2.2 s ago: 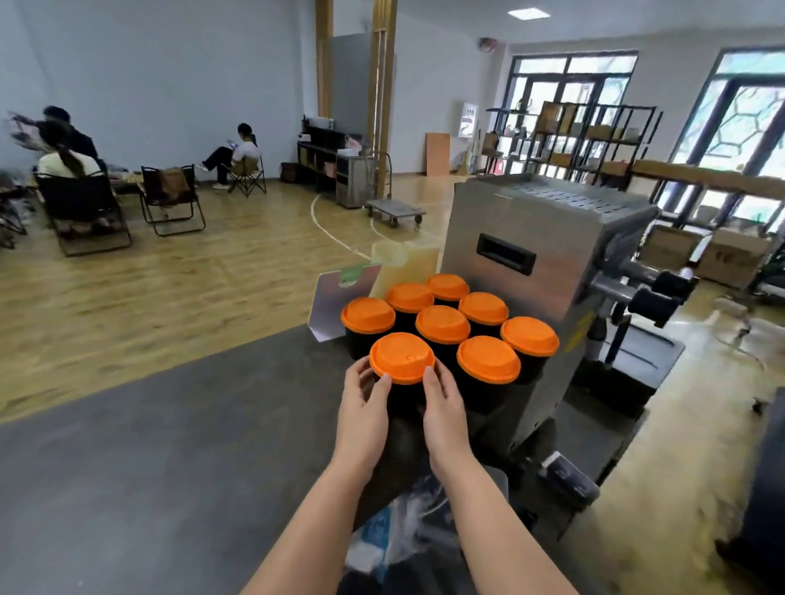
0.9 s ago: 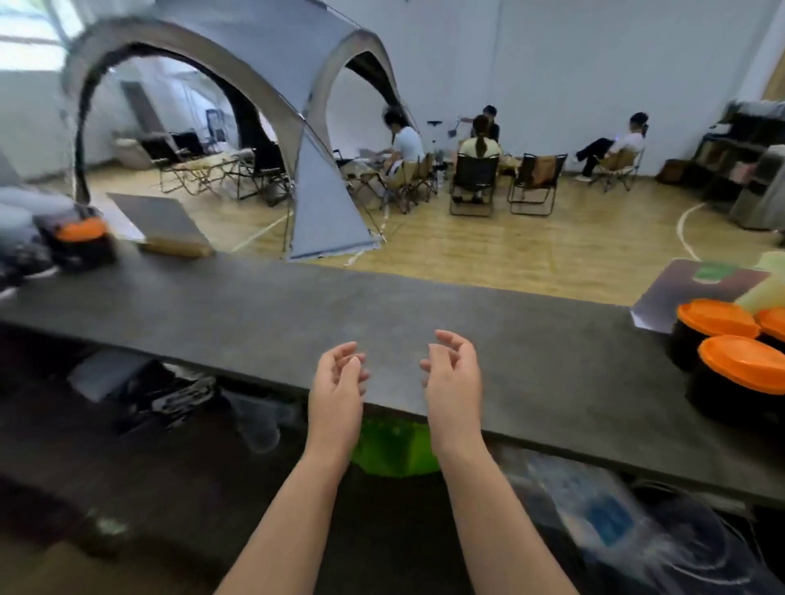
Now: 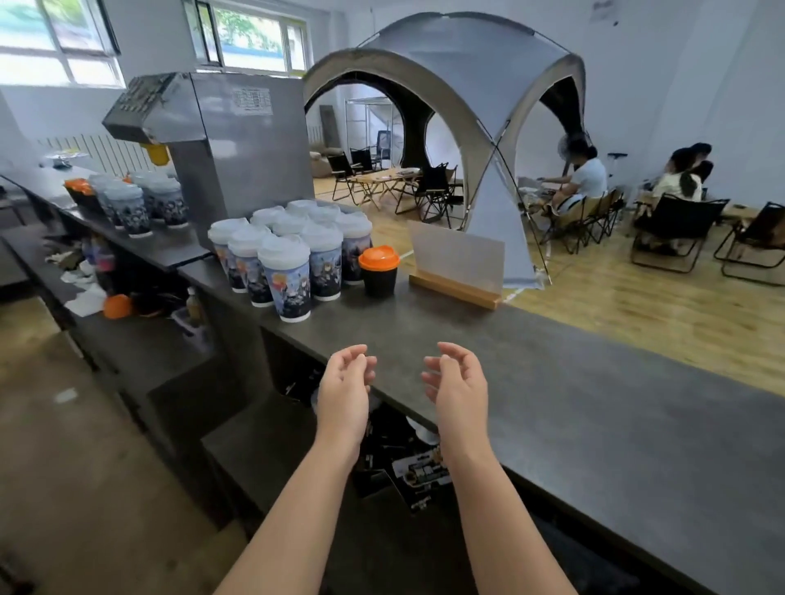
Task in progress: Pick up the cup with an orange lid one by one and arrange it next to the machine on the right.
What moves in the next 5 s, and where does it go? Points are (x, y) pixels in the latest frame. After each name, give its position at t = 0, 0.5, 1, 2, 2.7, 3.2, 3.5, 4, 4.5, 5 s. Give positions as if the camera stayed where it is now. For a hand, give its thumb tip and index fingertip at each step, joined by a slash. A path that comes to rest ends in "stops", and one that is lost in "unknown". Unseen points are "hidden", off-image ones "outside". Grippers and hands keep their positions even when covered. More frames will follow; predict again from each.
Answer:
black cup with orange lid: (379, 271) (379, 271) (397, 277) (440, 306) (441, 311) (443, 308) (441, 310) (439, 307) (441, 309) (434, 302)
left hand: (356, 355)/(369, 346) (356, 267)/(356, 270) (378, 262)/(382, 267) (425, 278)/(441, 274) (420, 284)/(432, 284) (425, 287)/(442, 277) (429, 292)/(440, 279) (424, 287)/(438, 277) (426, 289)/(441, 281) (427, 282)/(436, 276)
right hand: (445, 358)/(434, 346) (408, 276)/(406, 270) (412, 270)/(412, 268) (462, 291)/(459, 282) (474, 299)/(473, 288) (464, 299)/(468, 286) (466, 300)/(467, 288) (458, 300)/(463, 286) (457, 303)/(465, 288) (435, 288)/(460, 282)

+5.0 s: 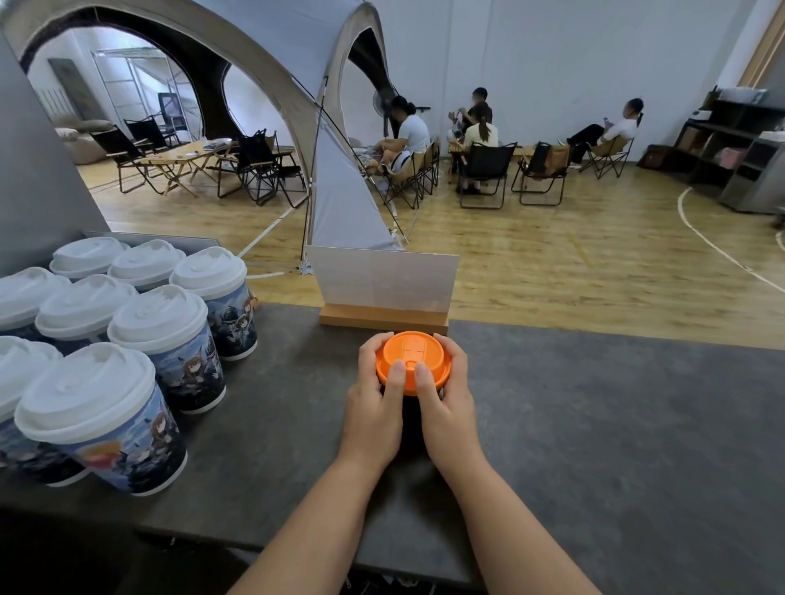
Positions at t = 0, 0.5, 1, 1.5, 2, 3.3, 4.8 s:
black cup with orange lid: (412, 379) (413, 379) (413, 376) (414, 375) (418, 369) (407, 348) (421, 357)
left hand: (403, 360)/(394, 334) (386, 367)/(394, 332) (384, 333)/(398, 340) (381, 334)/(397, 325) (413, 363)/(403, 325) (400, 357)/(372, 313) (403, 360)/(390, 323)
right hand: (412, 363)/(431, 333) (432, 371)/(429, 336) (438, 340)/(431, 344) (445, 334)/(432, 330) (453, 343)/(438, 324) (440, 341)/(445, 321) (456, 340)/(448, 320)

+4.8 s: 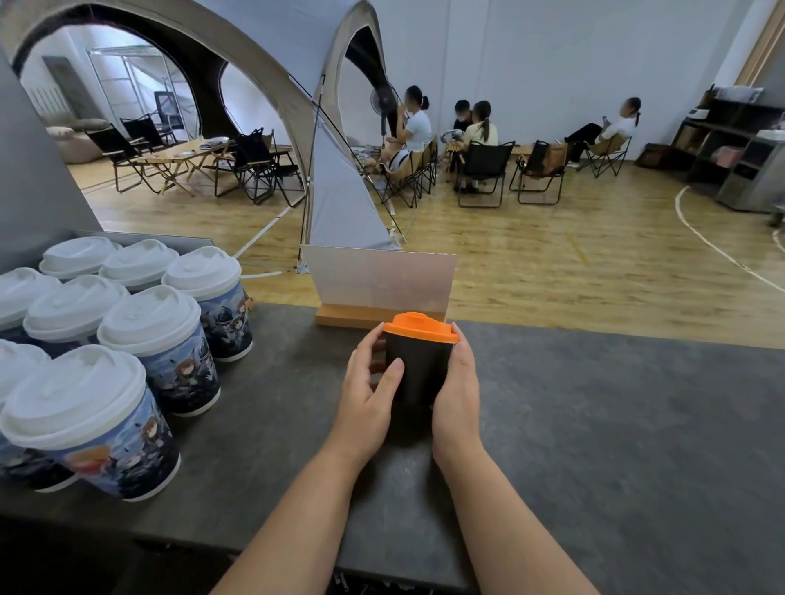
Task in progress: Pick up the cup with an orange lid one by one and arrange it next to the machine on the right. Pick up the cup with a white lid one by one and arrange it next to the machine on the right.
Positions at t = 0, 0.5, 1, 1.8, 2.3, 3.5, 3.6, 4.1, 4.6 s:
black cup with orange lid: (418, 358) (411, 358) (414, 364) outside hidden outside outside outside hidden
left hand: (400, 361)/(387, 323) (379, 347)/(378, 330) (404, 352)/(396, 320) outside unknown
right hand: (454, 340)/(445, 320) (423, 349)/(432, 320) (437, 348)/(432, 323) outside unknown

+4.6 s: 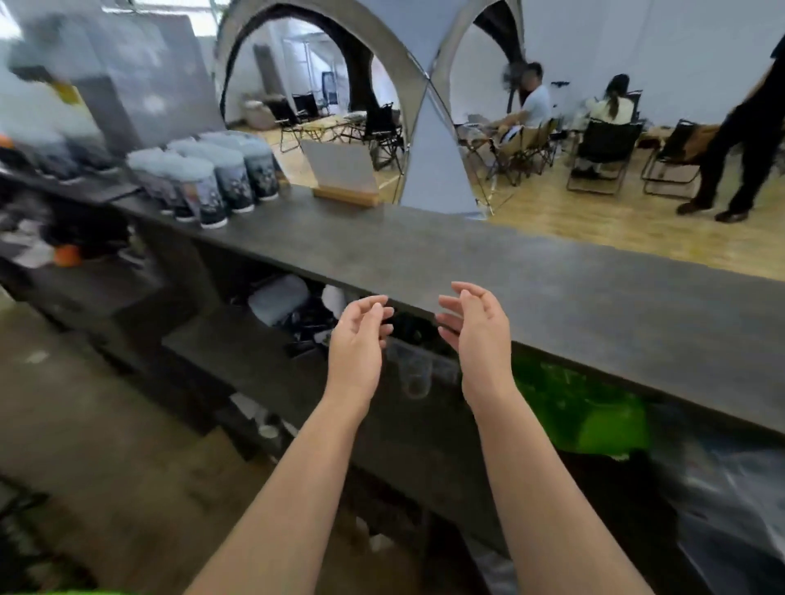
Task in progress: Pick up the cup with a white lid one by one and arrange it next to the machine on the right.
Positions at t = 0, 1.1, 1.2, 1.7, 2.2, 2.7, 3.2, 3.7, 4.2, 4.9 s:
blue illustrated cup with white lid: (201, 194) (204, 194) (203, 195) (262, 193) (287, 200) (282, 194) (282, 195) (281, 195) (289, 202) (286, 194)
left hand: (373, 308)/(389, 300) (159, 178)/(167, 185) (161, 179)/(172, 186) (231, 178)/(242, 179) (245, 169)/(261, 171) (257, 157)/(278, 157) (258, 164)/(271, 160) (262, 169)/(274, 161) (263, 164)/(271, 165) (260, 157)/(276, 157)
right hand: (465, 294)/(450, 288) (212, 172)/(214, 173) (208, 171)/(206, 172) (261, 173)/(263, 172) (291, 169)/(298, 165) (279, 159)/(288, 163) (277, 165)/(290, 165) (274, 170)/(289, 166) (295, 173)/(293, 174) (291, 171)/(293, 161)

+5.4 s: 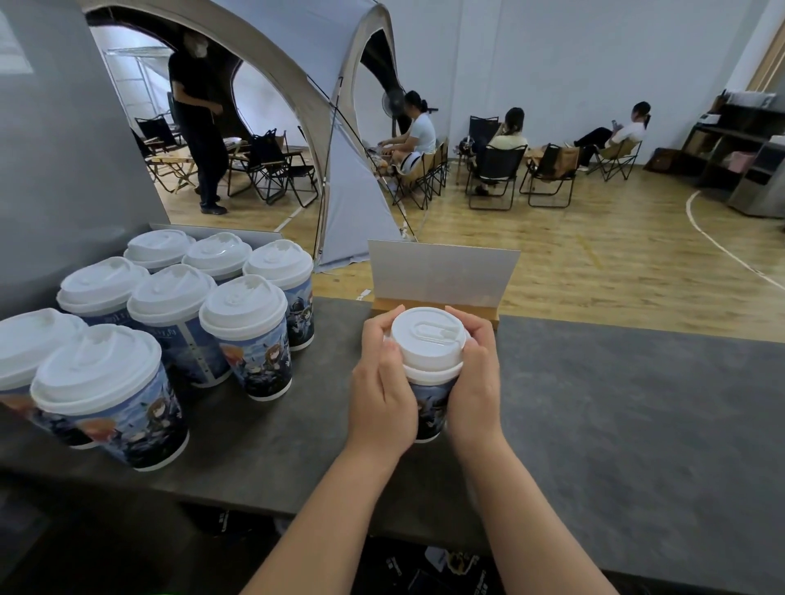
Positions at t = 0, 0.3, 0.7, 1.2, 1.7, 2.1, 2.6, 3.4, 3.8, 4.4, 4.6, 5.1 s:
blue illustrated cup with white lid: (427, 374) (426, 373) (424, 377) (426, 383) (425, 384) (426, 383) (425, 384) (426, 382) (421, 360) (430, 359) (425, 357) (419, 357)
left hand: (389, 333)/(404, 315) (387, 327)/(407, 322) (405, 339)/(401, 319) (389, 336)/(407, 314) (394, 344)/(404, 321) (432, 367)/(409, 320) (426, 363)/(411, 317) (396, 358)/(386, 320) (403, 343)/(390, 305) (429, 389)/(398, 322) (402, 374)/(390, 318) (406, 375)/(394, 320)
right hand: (456, 332)/(442, 316) (451, 322)/(439, 315) (452, 325)/(435, 308) (469, 341)/(439, 322) (455, 345)/(438, 321) (433, 369)/(440, 320) (423, 371)/(434, 320) (449, 368)/(440, 338) (439, 349)/(426, 339) (464, 358)/(460, 334) (449, 362)/(451, 336) (435, 360)/(453, 331)

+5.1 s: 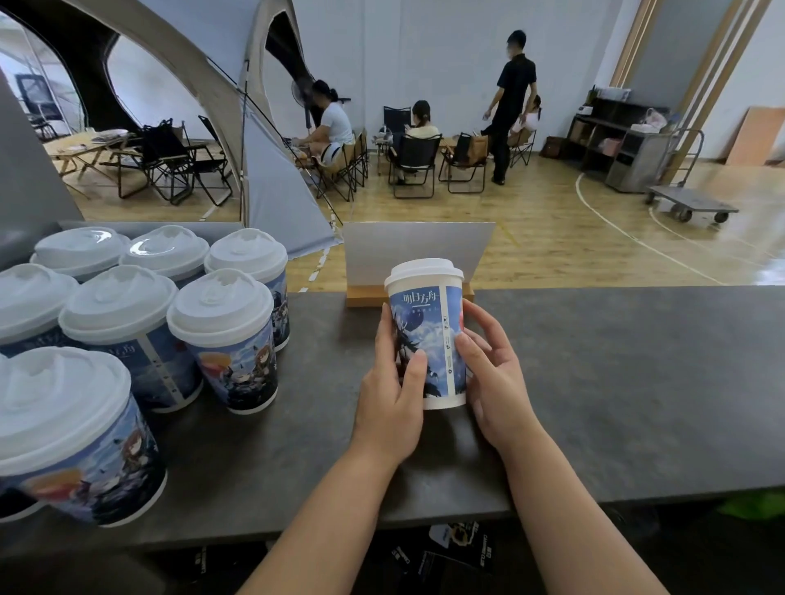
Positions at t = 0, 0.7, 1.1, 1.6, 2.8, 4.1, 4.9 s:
blue illustrated cup with white lid: (428, 335) (434, 330) (434, 329) (438, 335) outside outside outside
left hand: (422, 355)/(393, 301) (421, 357)/(398, 303) (424, 360)/(390, 302) (429, 353)/(406, 307) outside outside outside
right hand: (452, 334)/(453, 305) (455, 335)/(447, 312) (468, 332)/(459, 306) (466, 329)/(454, 310) outside outside outside

